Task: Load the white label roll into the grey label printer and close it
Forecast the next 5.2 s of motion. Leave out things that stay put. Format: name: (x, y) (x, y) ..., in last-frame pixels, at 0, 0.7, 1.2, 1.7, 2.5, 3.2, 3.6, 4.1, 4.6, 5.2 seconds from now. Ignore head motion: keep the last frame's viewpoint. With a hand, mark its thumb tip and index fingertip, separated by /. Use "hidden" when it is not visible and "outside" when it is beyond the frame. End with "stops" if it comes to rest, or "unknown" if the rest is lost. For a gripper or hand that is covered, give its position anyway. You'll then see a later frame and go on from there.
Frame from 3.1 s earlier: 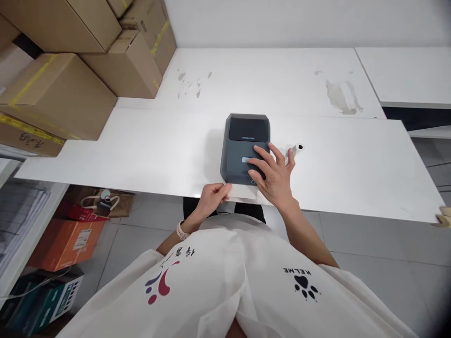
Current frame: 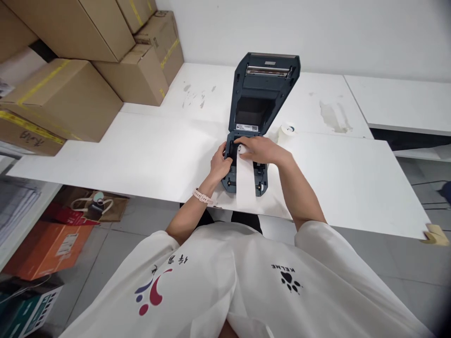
grey label printer lid: (263, 89) (263, 89) (263, 89) (264, 97) (248, 157) (249, 157) (253, 153) (262, 93) stops
small narrow white label roll: (244, 150) (244, 157) (244, 157) (244, 157) (244, 157) (244, 157) (244, 157) (244, 157) (241, 159) (291, 151)
left hand: (230, 160)/(230, 140) (239, 157)/(228, 139) (242, 165)/(227, 145) (235, 178)/(217, 161) (237, 180)/(227, 165) (240, 195)/(235, 209) (206, 167)/(208, 185) (237, 158)/(230, 140) (228, 159)/(227, 138) (227, 158)/(227, 139)
right hand: (244, 154)/(237, 143) (239, 189)/(236, 178) (250, 182)/(246, 173) (319, 69)/(282, 70) (259, 173)/(247, 163) (252, 175)/(245, 171) (258, 190)/(268, 163) (282, 80)/(294, 40) (243, 163)/(233, 157) (291, 155)/(294, 144)

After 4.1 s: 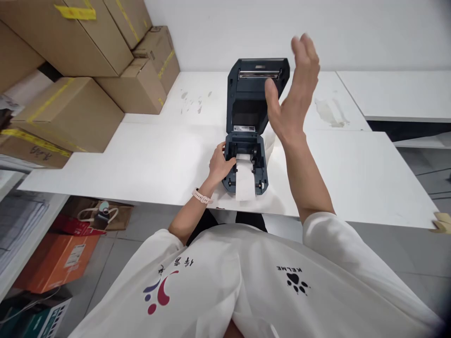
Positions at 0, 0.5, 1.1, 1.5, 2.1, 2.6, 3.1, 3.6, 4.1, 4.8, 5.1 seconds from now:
grey label printer lid: (255, 94) (256, 91) (256, 91) (256, 91) (256, 91) (256, 91) (256, 91) (256, 91) (247, 155) stops
wide white label roll: (283, 131) (283, 131) (283, 131) (289, 127) (243, 147) (244, 153) stops
small narrow white label roll: (243, 158) (240, 159) (288, 148) stops
left hand: (236, 158)/(228, 142) (227, 159)/(225, 140) (227, 159)/(225, 140) (227, 159)/(223, 140) (226, 160)/(223, 140) (226, 159)/(226, 141) (233, 162)/(225, 149) (235, 172)/(225, 159) (217, 167)/(213, 159) (233, 175)/(226, 164) (229, 190)/(226, 199)
right hand: (272, 81)/(280, 44) (243, 163)/(233, 158) (289, 152)/(292, 141) (282, 130)/(283, 125) (242, 159)/(237, 143) (240, 189)/(234, 176) (234, 193)/(230, 176) (289, 98)/(296, 79) (278, 155)/(253, 148) (263, 175)/(251, 161) (261, 174)/(253, 167)

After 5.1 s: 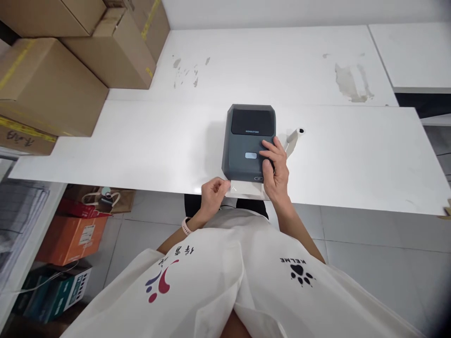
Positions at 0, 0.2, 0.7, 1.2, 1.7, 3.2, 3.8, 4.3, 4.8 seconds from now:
grey label printer lid: (251, 142) (251, 142) (251, 142) (251, 144) (268, 70) (266, 53) stops
wide white label roll: (247, 136) (247, 136) (247, 136) (247, 136) (247, 136) (296, 111) stops
small narrow white label roll: (298, 132) (298, 132) (298, 132) (298, 132) (298, 132) (298, 132) (284, 119) (242, 139) (246, 141)
left hand: (230, 179)/(227, 188) (242, 186)/(231, 201) (215, 167)/(219, 157) (219, 169)/(222, 150) (229, 139)/(224, 123) (227, 145)/(229, 135) (227, 145)/(229, 134) (230, 143)/(228, 133) (237, 142)/(231, 129)
right hand: (267, 162)/(257, 153) (267, 162)/(257, 155) (254, 168)/(256, 151) (272, 176)/(278, 152) (306, 61)/outside (289, 117)/(303, 89) (280, 133)/(273, 119) (246, 152)/(239, 146) (239, 178)/(241, 170)

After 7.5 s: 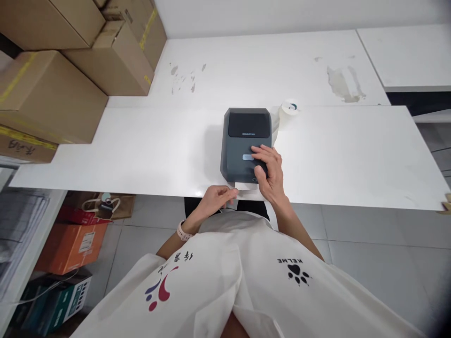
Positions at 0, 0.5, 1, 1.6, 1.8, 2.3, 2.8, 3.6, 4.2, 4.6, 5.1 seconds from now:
grey label printer lid: (247, 145) (247, 145) (259, 99) (259, 59) stops
wide white label roll: (288, 113) (288, 113) (288, 113) (288, 113) (288, 113) (288, 113) (288, 113) (244, 136) stops
small narrow white label roll: (243, 143) (243, 143) (243, 143) (243, 143) (243, 143) (306, 146) (296, 145) stops
left hand: (239, 190)/(236, 199) (248, 186)/(248, 199) (222, 154)/(220, 149) (228, 146)/(225, 126) (225, 148)/(226, 125) (225, 147)/(228, 128) (227, 146)/(219, 123) (225, 148)/(221, 124) (225, 147)/(224, 125) (227, 144)/(221, 130) (240, 167)/(221, 149)
right hand: (256, 167)/(249, 157) (251, 169)/(247, 158) (292, 111)/(312, 52) (282, 63)/(281, 26) (242, 131)/(235, 128) (297, 155)/(287, 141) (294, 133)/(298, 111) (241, 150)/(230, 131) (238, 168)/(232, 150) (237, 183)/(233, 166) (264, 146)/(261, 130)

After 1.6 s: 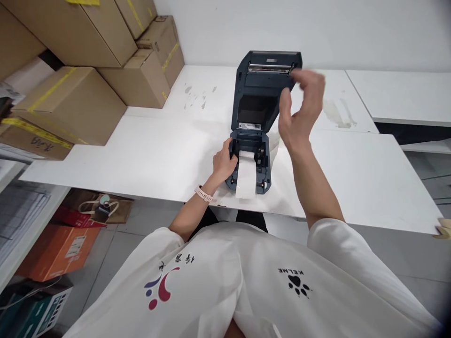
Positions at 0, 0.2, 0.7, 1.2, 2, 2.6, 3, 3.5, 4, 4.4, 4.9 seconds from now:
grey label printer lid: (264, 87) (264, 87) (264, 87) (264, 87) (264, 87) (264, 87) (264, 87) (264, 87) (264, 125) (251, 157) (251, 157)
wide white label roll: (288, 132) (288, 132) (288, 132) (288, 132) (248, 149) stops
small narrow white label roll: (247, 155) (247, 155) (304, 162) (295, 161) stops
left hand: (233, 156)/(232, 139) (230, 158)/(232, 138) (230, 158)/(234, 141) (232, 157)/(227, 136) (230, 158)/(228, 137) (230, 157)/(231, 138) (232, 155)/(228, 142) (244, 176)/(226, 158) (213, 165)/(223, 161) (241, 172)/(232, 161) (241, 179)/(230, 166)
right hand: (284, 92)/(284, 66) (246, 144)/(241, 142) (296, 169)/(287, 156) (293, 150)/(298, 131) (245, 161)/(236, 143) (242, 177)/(237, 160) (239, 191)/(237, 175) (267, 158)/(264, 144) (327, 119)/(276, 112) (262, 180)/(253, 163) (261, 179)/(251, 167)

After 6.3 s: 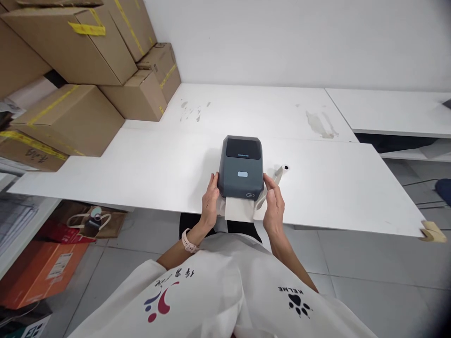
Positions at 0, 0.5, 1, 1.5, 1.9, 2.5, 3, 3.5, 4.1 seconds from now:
grey label printer lid: (242, 166) (251, 113) (249, 106) stops
wide white label roll: (239, 161) (239, 161) (239, 161) (270, 154) (279, 139) (272, 145) stops
small narrow white label roll: (284, 169) hidden hidden hidden hidden (282, 168) (237, 160) (238, 163) (238, 163)
left hand: (216, 187)/(217, 172) (223, 163)/(221, 154) (221, 167)/(222, 159) (222, 167)/(222, 159) (222, 167)/(223, 159) (222, 166)/(223, 159) (223, 167)/(223, 159) (232, 165)/(226, 158) (232, 164)/(226, 157)
right hand: (267, 191)/(265, 176) (267, 118)/(288, 88) (241, 146)/(238, 135) (267, 166)/(257, 133) (275, 142)/(279, 128) (282, 176)/(278, 169) (240, 162)/(232, 156) (238, 190)/(231, 181) (238, 193)/(233, 186)

